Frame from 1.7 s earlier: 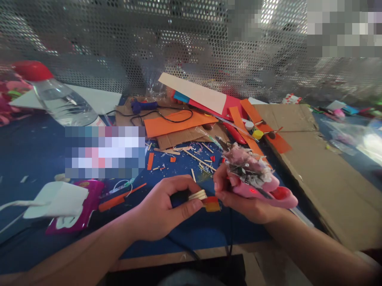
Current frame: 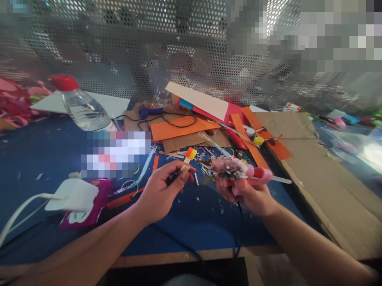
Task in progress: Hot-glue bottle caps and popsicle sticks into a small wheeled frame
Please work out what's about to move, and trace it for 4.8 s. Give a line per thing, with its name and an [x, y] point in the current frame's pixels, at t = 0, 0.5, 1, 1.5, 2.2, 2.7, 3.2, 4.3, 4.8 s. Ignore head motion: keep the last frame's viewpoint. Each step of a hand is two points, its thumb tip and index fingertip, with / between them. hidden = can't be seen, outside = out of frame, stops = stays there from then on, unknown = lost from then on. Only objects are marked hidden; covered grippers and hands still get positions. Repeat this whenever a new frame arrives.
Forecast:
pink hot glue gun: [239, 172] [236, 180] stops
stick frame with bottle-cap wheels: [184, 167] [183, 162] [181, 162] [180, 161] [180, 160] [180, 159] [179, 159] stops
left hand: [191, 172]/[193, 175] [190, 177]/[197, 178] [191, 180]/[200, 179] [190, 180]/[199, 179] [190, 180]/[199, 178] [189, 178]/[198, 177] [189, 178]/[198, 176] [186, 177]/[196, 175] [185, 176]/[195, 174]
right hand: [238, 183]/[224, 188] [217, 202]/[206, 183] [214, 198]/[205, 186] [213, 197]/[204, 187] [214, 196]/[203, 186] stops

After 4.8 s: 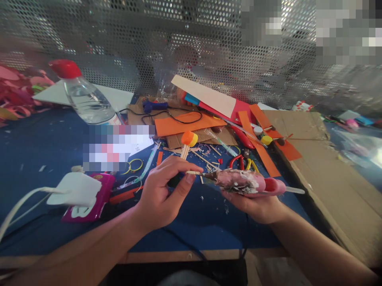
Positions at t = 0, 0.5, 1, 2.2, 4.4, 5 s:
pink hot glue gun: [248, 183] [249, 182] [248, 178] [210, 163] hidden [283, 185]
stick frame with bottle-cap wheels: [184, 155] [184, 154] [187, 158] [173, 155] [197, 191] [196, 191]
short wooden stick: [202, 180] [202, 180] [202, 180] [202, 180] hidden [221, 192]
left hand: [193, 174]/[203, 172] [193, 174]/[205, 172] [195, 170]/[194, 172] [176, 156]/[171, 155] [204, 193]/[204, 191] [205, 193]/[204, 191]
right hand: [223, 195]/[210, 185] [223, 195]/[212, 184] [229, 191]/[213, 180] [202, 184]/[201, 169] unknown

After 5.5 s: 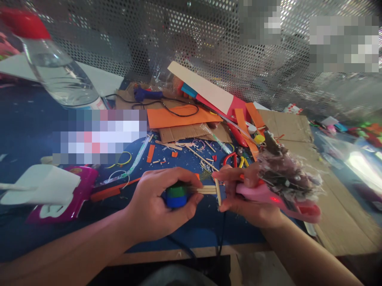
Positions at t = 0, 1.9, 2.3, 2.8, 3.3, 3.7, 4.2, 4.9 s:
pink hot glue gun: hidden [280, 185] [280, 185] [282, 183] [281, 177] [279, 176] [274, 175] [272, 175]

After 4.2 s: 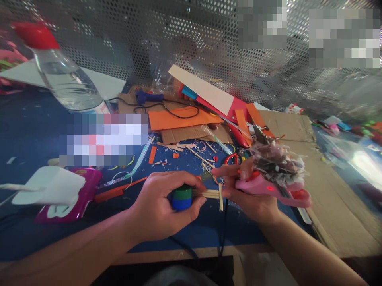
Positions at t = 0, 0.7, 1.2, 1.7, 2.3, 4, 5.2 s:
pink hot glue gun: [274, 175] [272, 175] [272, 175] [272, 175] [271, 173] [267, 174] [265, 174]
right hand: [219, 192]/[237, 184] [218, 193]/[239, 184] [218, 193]/[237, 184] [219, 192]/[241, 184] [220, 193]/[238, 183] [221, 194]/[226, 185] [219, 195]/[225, 185]

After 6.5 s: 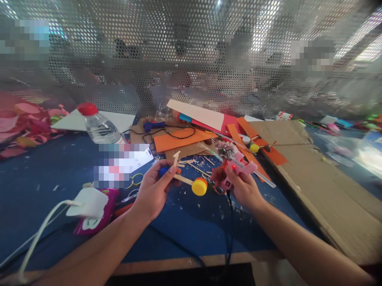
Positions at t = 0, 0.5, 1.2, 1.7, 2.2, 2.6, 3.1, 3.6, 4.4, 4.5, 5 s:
pink hot glue gun: [234, 162] [231, 168] [243, 163] [257, 157] [263, 154] [254, 159] [245, 166] [239, 184] [239, 183] [243, 181] [245, 180]
stick frame with bottle-cap wheels: [181, 177] [191, 186] [190, 185] [189, 192] [181, 197] [182, 186] [187, 187] [188, 188] [188, 187] [190, 184] [184, 184]
short wooden stick: [177, 154] [192, 167] [190, 162] [193, 166] [183, 165] [180, 160] [186, 161] [191, 162] [193, 161] [195, 158] [184, 160]
left hand: [180, 166]/[175, 165] [192, 178]/[187, 176] [189, 176]/[184, 175] [190, 177]/[186, 176] [182, 175]/[178, 174] [182, 170]/[176, 169] [184, 175]/[180, 172] [187, 177]/[183, 174] [189, 178]/[182, 166] [196, 190]/[187, 166] [207, 200]/[199, 190]
right hand: [226, 166]/[220, 170] [217, 174]/[208, 178] [219, 168]/[217, 172] [230, 161]/[232, 161] [239, 155]/[238, 158] [232, 168]/[233, 163] [220, 180]/[219, 172] [210, 220]/[203, 198] [209, 216]/[206, 199] [210, 212]/[208, 195] [209, 207]/[207, 190]

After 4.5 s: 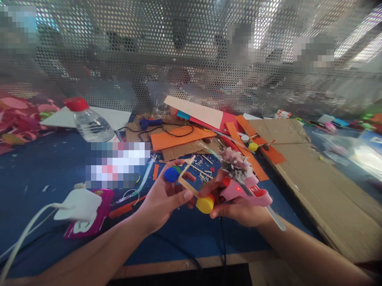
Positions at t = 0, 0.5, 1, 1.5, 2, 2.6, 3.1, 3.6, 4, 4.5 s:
pink hot glue gun: [244, 183] [245, 181] [236, 177] [229, 173] [229, 175] [226, 176] [227, 177] [226, 176] [228, 175] [231, 177]
stick frame with bottle-cap wheels: [187, 185] [181, 185] [185, 178] [194, 184] [196, 183] [196, 177] [194, 174] stops
short wooden stick: [193, 158] [181, 159] [201, 164] [223, 186] [224, 182] [223, 171] [215, 161] [218, 164] [215, 157] [216, 159]
left hand: [194, 191]/[185, 165] [205, 202]/[197, 191] [202, 200]/[202, 187] [206, 203]/[204, 188] [204, 205]/[202, 192] [207, 206]/[200, 194] [206, 203]/[197, 193] [208, 206]/[198, 195] [206, 199]/[197, 192] [207, 204]/[195, 193]

